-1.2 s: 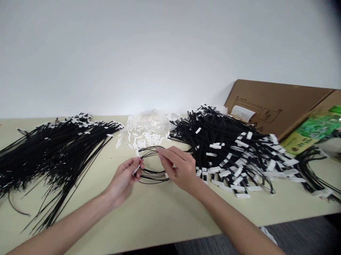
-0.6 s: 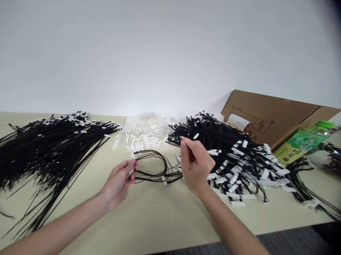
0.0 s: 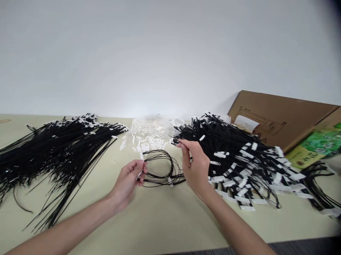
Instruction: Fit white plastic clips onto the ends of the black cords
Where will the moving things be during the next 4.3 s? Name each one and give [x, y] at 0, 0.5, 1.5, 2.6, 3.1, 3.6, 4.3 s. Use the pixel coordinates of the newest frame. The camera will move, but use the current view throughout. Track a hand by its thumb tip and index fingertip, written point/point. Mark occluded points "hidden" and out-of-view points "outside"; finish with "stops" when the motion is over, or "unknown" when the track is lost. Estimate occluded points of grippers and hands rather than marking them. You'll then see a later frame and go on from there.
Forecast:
black cord bundle with white ends: [163, 176] [162, 175] [160, 178] [158, 181] [158, 178] [168, 153] [195, 164]
left hand: [146, 161]/[147, 167] [145, 163]/[148, 166] [149, 164]/[149, 170] [151, 165]/[152, 174] [151, 165]/[153, 174] [154, 176]/[155, 180] [139, 151]/[138, 148]
right hand: [184, 148]/[178, 143] [205, 143]/[201, 136] [162, 164]/[159, 165] [161, 168]/[161, 172] [160, 170]/[159, 172] [158, 167]/[158, 172] [310, 141]/[334, 173]

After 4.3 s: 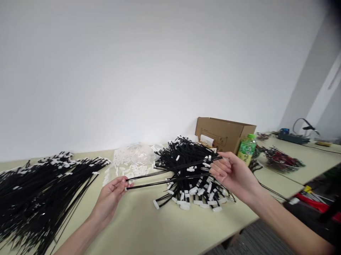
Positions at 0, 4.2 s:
left hand: [128, 180]/[127, 178] [91, 184]/[91, 185]

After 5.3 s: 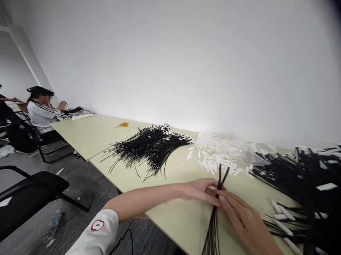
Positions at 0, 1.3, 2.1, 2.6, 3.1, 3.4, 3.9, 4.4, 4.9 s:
black cord bundle with white ends: [215, 212] [215, 222] [226, 236] [225, 237] [228, 233] [229, 237] stops
small white plastic clip: hidden hidden [235, 186] [226, 186] [226, 182] [226, 182] [229, 184] stops
left hand: [225, 209]/[227, 193] [213, 172]/[214, 177] [224, 184]/[227, 191] [225, 184]/[226, 190] [224, 183]/[223, 187] [226, 185]/[223, 190] [228, 187]/[225, 192] [229, 189]/[226, 191] [230, 189]/[228, 192]
right hand: [223, 202]/[215, 193] [218, 173]/[213, 168] [233, 188]/[235, 185] [232, 188]/[230, 186] [237, 194]/[231, 190] [234, 196]/[229, 195] [233, 197]/[232, 197] stops

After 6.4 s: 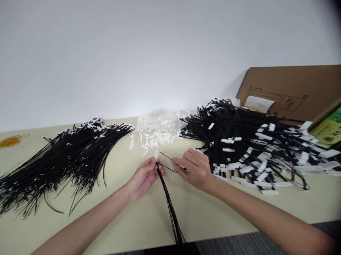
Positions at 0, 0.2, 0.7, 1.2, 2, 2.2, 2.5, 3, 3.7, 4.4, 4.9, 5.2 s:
right hand: [174, 162]/[175, 164] [174, 161]/[175, 163] [174, 161]/[175, 163] [174, 162]/[172, 165] [170, 170]/[163, 165] [167, 173]/[162, 173] [168, 174]/[162, 173] [200, 132]/[196, 133] [176, 159]/[179, 165] [175, 159]/[179, 167] [175, 158]/[180, 167] [175, 157]/[182, 166]

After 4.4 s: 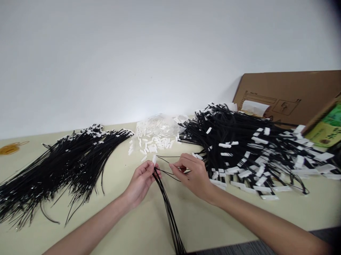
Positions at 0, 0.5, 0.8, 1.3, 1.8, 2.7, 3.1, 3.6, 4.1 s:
small white plastic clip: [155, 159] [154, 159] [155, 159] [155, 160] [155, 160] [163, 167] [156, 160] stops
left hand: [154, 164]/[157, 168] [154, 164]/[158, 168] [155, 164]/[158, 169] [155, 165]/[158, 169] [156, 166]/[159, 171] [163, 171]/[165, 178] [157, 166]/[159, 169] stops
right hand: [173, 164]/[177, 172] [174, 164]/[178, 172] [173, 163]/[180, 172] [173, 161]/[179, 168] [173, 167]/[172, 172] [171, 169]/[173, 177] [166, 178]/[161, 172] [166, 178]/[161, 178] [166, 175]/[161, 176]

